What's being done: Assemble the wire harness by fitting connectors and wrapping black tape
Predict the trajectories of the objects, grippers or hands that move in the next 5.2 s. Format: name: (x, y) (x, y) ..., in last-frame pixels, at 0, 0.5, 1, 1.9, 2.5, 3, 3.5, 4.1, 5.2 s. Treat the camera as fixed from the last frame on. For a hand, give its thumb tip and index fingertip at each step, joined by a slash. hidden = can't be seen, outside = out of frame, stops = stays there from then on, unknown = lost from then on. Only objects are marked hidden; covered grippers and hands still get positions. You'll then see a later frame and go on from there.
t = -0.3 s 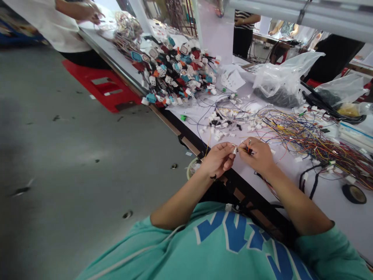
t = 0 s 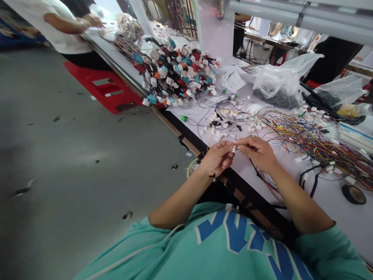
wire harness with white connectors: (241, 149) (242, 150) (239, 147) (239, 148) (241, 149) (241, 152) (239, 149) (240, 152) (248, 159)
left hand: (238, 144)/(231, 149) (236, 144)/(231, 148) (236, 142)/(232, 145) (235, 143)/(231, 148) (237, 145)/(234, 148) (236, 145)/(232, 147) (235, 145)/(230, 146) (236, 146)/(232, 150) (239, 155)/(233, 157)
right hand: (238, 148)/(238, 152) (241, 142)/(235, 141) (241, 149)/(242, 151) (244, 148)/(242, 154) (241, 152)/(242, 157) (238, 150)/(235, 157) (239, 149)/(240, 151) (242, 150)/(239, 158) (255, 133)/(250, 140)

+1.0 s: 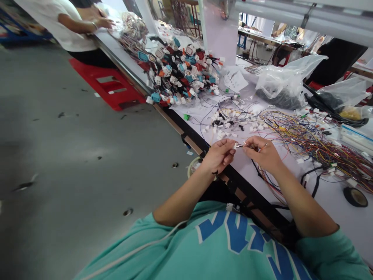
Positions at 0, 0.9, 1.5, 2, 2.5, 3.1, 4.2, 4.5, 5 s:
wire harness with white connectors: (242, 146) (241, 148) (244, 149) (243, 151) (242, 149) (242, 151) (251, 159) (252, 162) (247, 160)
left hand: (239, 141)/(234, 145) (238, 142)/(233, 147) (240, 145)/(236, 148) (239, 144)/(234, 147) (237, 144)/(233, 146) (239, 145)/(235, 149) (241, 155)/(236, 157) (242, 161)/(237, 161) (237, 155)/(236, 156)
right hand: (243, 149)/(245, 151) (247, 148)/(244, 153) (243, 151)/(244, 157) (241, 150)/(237, 156) (241, 148)/(242, 150) (245, 149)/(242, 158) (258, 132)/(253, 140) (264, 127)/(246, 139) (243, 152)/(242, 155)

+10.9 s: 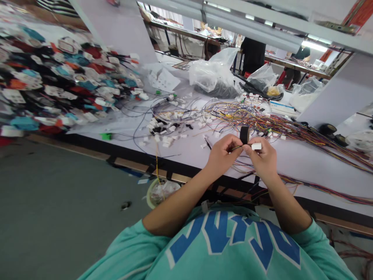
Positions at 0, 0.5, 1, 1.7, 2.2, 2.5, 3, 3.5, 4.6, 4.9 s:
wire harness with white connectors: (242, 147) (249, 148) (244, 146) (243, 147) (246, 147) (250, 145) (246, 141) (247, 139) (246, 133) (242, 131)
black tape roll: (244, 135) (240, 163) (242, 135) (233, 148) (233, 138) (241, 156) (240, 132) (231, 134) (244, 146) (233, 128)
left hand: (246, 147)/(239, 146) (249, 184)/(246, 155) (243, 145)/(237, 137) (242, 148)/(239, 148) (245, 145)/(237, 134) (247, 171)/(244, 153) (244, 144)/(233, 123) (243, 141)/(236, 132) (248, 166)/(242, 143) (238, 137)/(234, 140)
right hand: (243, 145)/(247, 146) (249, 142)/(253, 145) (245, 144)/(245, 148) (243, 146)/(246, 149) (243, 144)/(246, 147) (248, 143)/(251, 147) (245, 138)/(246, 142) (241, 135)/(245, 141) (241, 128)/(246, 133) (232, 133)/(237, 135)

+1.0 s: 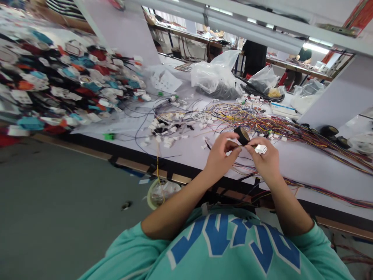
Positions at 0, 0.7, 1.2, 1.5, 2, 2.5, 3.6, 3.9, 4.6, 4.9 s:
wire harness with white connectors: (245, 148) (244, 149) (247, 148) (250, 146) (246, 143) (247, 141) (247, 135) (242, 132) stops
black tape roll: (242, 136) (234, 149) (234, 140) (242, 157) (240, 133) (231, 135) (244, 147) (233, 129) (240, 142) (233, 127)
left hand: (244, 147)/(238, 139) (243, 149)/(239, 150) (245, 147)/(238, 136) (248, 173)/(244, 155) (245, 145)/(234, 125) (244, 142)/(237, 134) (248, 167)/(242, 145) (239, 138)/(235, 142) (242, 143)/(235, 141) (239, 137)/(232, 135)
right hand: (245, 145)/(246, 149) (244, 148)/(247, 150) (244, 146)/(247, 149) (248, 145)/(251, 149) (245, 140)/(247, 144) (242, 137)/(246, 143) (241, 130)/(247, 134) (233, 134)/(238, 137) (239, 132)/(243, 134) (238, 133)/(240, 135)

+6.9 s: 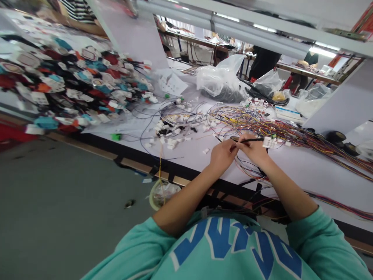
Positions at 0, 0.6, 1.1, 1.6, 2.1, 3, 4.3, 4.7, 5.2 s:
wire harness with white connectors: (245, 141) (248, 139) (230, 141) (237, 144) (226, 140) (233, 140) (230, 143) (233, 149) (237, 151)
black tape roll: (234, 139) (245, 151) (235, 147) (223, 159) (222, 157) (223, 155) (231, 159) (229, 159) (227, 158)
left hand: (237, 147)/(235, 151) (246, 162)/(243, 153) (234, 144)/(231, 148) (235, 150)/(233, 152) (230, 144)/(228, 147) (233, 144)/(232, 148) (236, 148)/(232, 152) (233, 152)/(235, 152) (237, 150)/(237, 152)
right hand: (237, 144)/(240, 146) (240, 140)/(244, 142) (236, 148)/(233, 148) (227, 151)/(222, 150) (223, 168)/(219, 170) (233, 153)/(232, 156) (233, 173)/(223, 171) (238, 153)/(234, 153) (233, 154)/(232, 152)

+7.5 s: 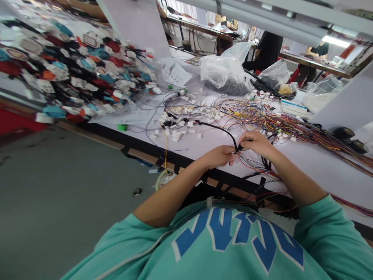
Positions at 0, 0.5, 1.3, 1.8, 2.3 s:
left hand: (239, 157)/(238, 159) (242, 152)/(238, 155) (237, 152)/(235, 156) (237, 148)/(234, 150) (237, 152)/(233, 154)

